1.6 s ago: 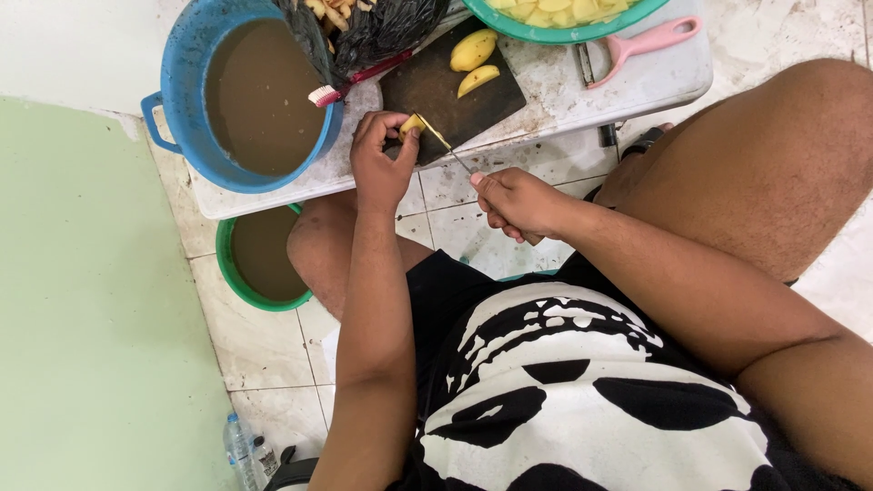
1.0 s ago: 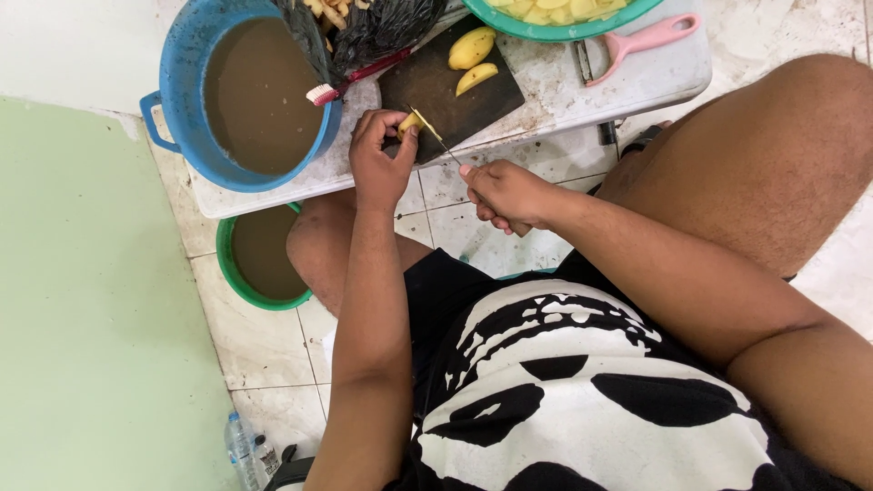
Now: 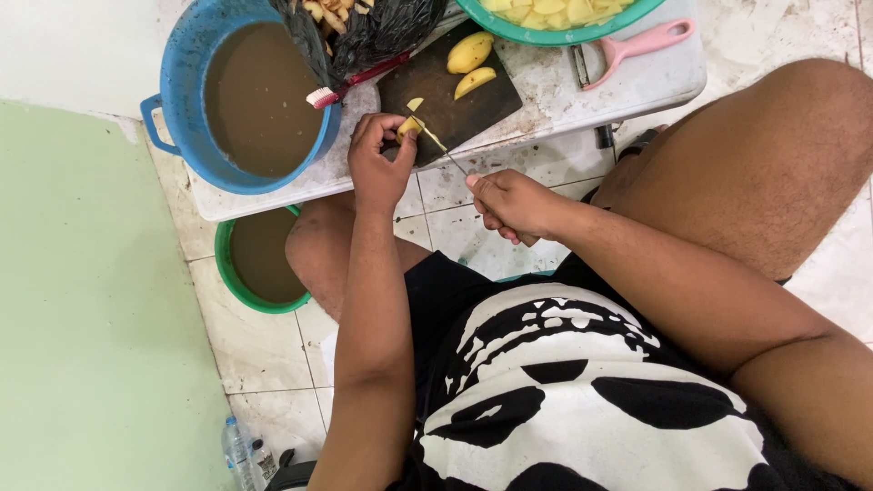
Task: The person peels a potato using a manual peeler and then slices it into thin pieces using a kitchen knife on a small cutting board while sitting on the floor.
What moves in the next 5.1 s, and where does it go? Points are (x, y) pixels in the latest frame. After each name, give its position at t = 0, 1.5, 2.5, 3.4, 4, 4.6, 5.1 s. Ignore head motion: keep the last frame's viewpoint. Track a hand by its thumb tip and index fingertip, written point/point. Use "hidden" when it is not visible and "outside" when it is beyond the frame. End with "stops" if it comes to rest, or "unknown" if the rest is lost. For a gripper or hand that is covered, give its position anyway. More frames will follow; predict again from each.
right hand: (474, 180)/(484, 215) (475, 179)/(484, 213) (461, 170)/(470, 204) stops

